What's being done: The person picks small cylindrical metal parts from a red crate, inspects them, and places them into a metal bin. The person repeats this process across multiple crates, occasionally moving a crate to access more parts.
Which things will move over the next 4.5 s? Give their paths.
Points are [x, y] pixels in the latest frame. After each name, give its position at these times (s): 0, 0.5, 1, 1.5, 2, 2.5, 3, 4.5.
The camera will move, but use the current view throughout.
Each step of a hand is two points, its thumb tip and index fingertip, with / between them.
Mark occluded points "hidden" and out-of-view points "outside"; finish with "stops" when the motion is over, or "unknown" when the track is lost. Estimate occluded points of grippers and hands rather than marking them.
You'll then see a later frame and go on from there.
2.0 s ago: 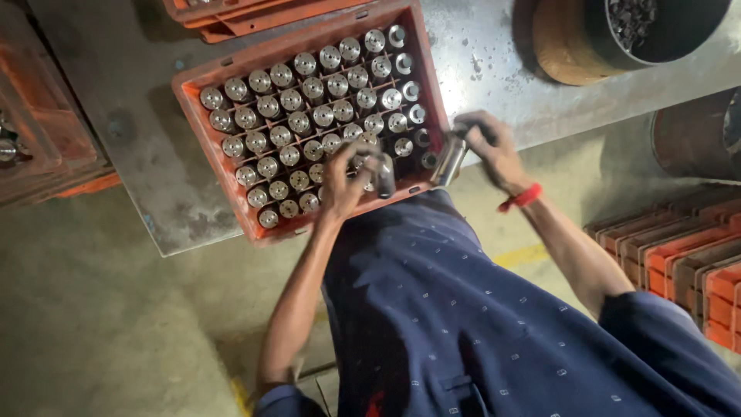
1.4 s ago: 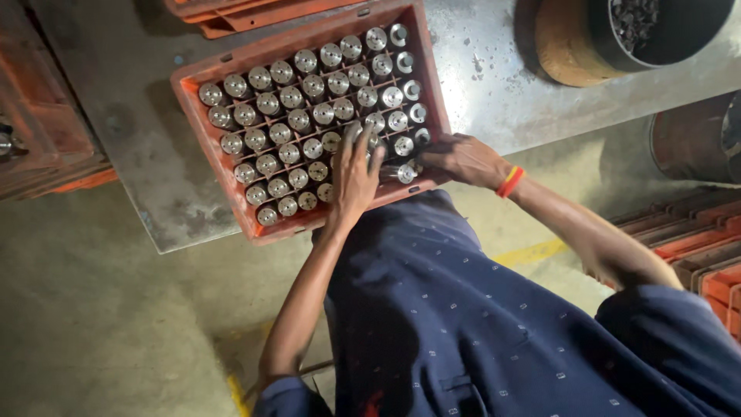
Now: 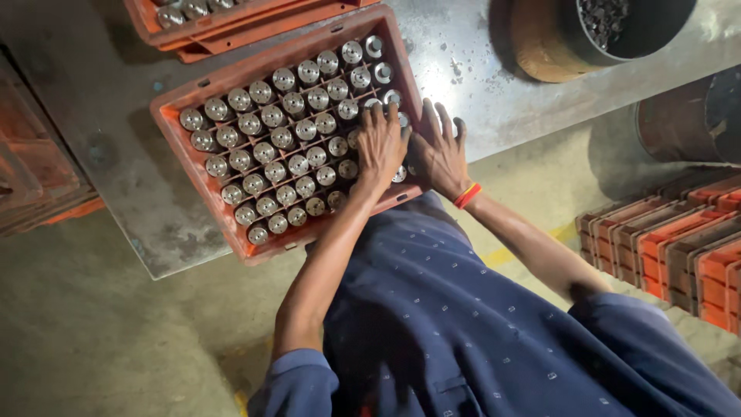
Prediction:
steel cylindrical part: hidden [427, 153] [404, 160] hidden hidden hidden hidden hidden
steel cylindrical part: hidden hidden hidden hidden [369, 63] [355, 84] hidden hidden
steel cylindrical part: hidden hidden hidden hidden [419, 107] [400, 125] hidden hidden
left hand: [407, 121]/[390, 101] [400, 112]/[387, 108] [395, 126]/[395, 111] [387, 76]/[363, 68] [354, 41]/[366, 38] [353, 84]/[358, 72] [277, 148]/[278, 139] [219, 236]/[217, 227]
right hand: [417, 149]/[414, 130] [442, 142]/[439, 135] [410, 178]/[408, 146] [391, 113]/[389, 85] [417, 93]/[417, 84] [390, 155]/[392, 122] [377, 63]/[385, 34] [388, 71]/[404, 35]

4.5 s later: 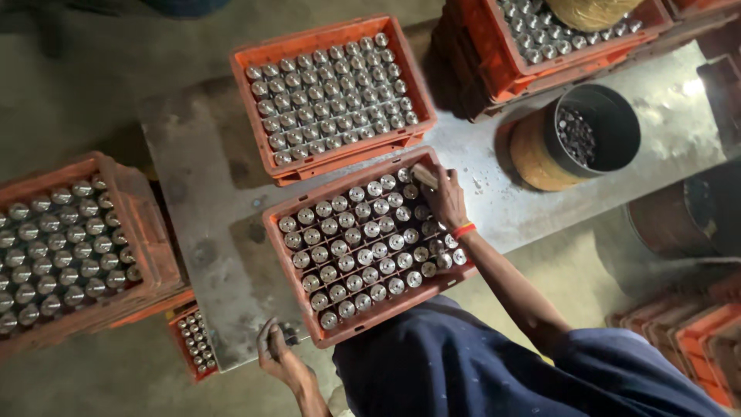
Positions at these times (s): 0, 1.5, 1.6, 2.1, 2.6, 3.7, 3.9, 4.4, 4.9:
handful of small dark metal pieces: hidden hidden hidden [542, 151] [536, 148] [370, 307] [362, 312] [349, 355] [350, 340]
left hand: [276, 329]/[275, 321] [273, 273]/[269, 275] [270, 275]/[267, 277] [271, 277]/[268, 282] [273, 274]/[270, 280] [351, 295]/[358, 278] [341, 314]/[348, 302] [320, 353]/[336, 356] [326, 337]/[340, 329]
right hand: [424, 186]/[434, 160] [526, 134]/[540, 126] [508, 137]/[528, 125] [535, 119]/[527, 124] [529, 122]/[535, 125] [351, 310]/[345, 304] [339, 282]/[334, 282] [346, 313]/[336, 307] [339, 284]/[335, 279]

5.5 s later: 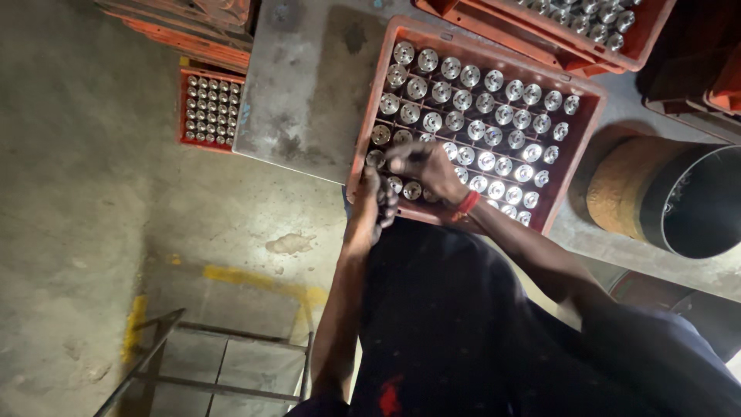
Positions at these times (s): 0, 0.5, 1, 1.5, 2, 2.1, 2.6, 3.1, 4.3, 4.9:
handful of small dark metal pieces: [383, 202] [375, 190] [387, 179] [380, 176] [382, 170] [375, 168] [381, 162] [372, 166] [370, 201] [371, 212]
left hand: [371, 167]/[383, 189] [357, 162]/[372, 179] [369, 150]/[382, 163] [364, 148]/[381, 166] [368, 139]/[381, 161] [360, 144]/[374, 158] [375, 134]/[384, 138] [359, 136]/[373, 145] [374, 185]/[378, 169] [364, 187]/[369, 190]
right hand: [392, 165]/[389, 153] [384, 142]/[381, 133] [395, 161]/[394, 146] [389, 104]/[389, 95] [405, 110]/[403, 99] [406, 87]/[404, 80] [393, 114]/[388, 99] [401, 58]/[407, 51] [389, 191]/[388, 179] [402, 193]/[404, 185]

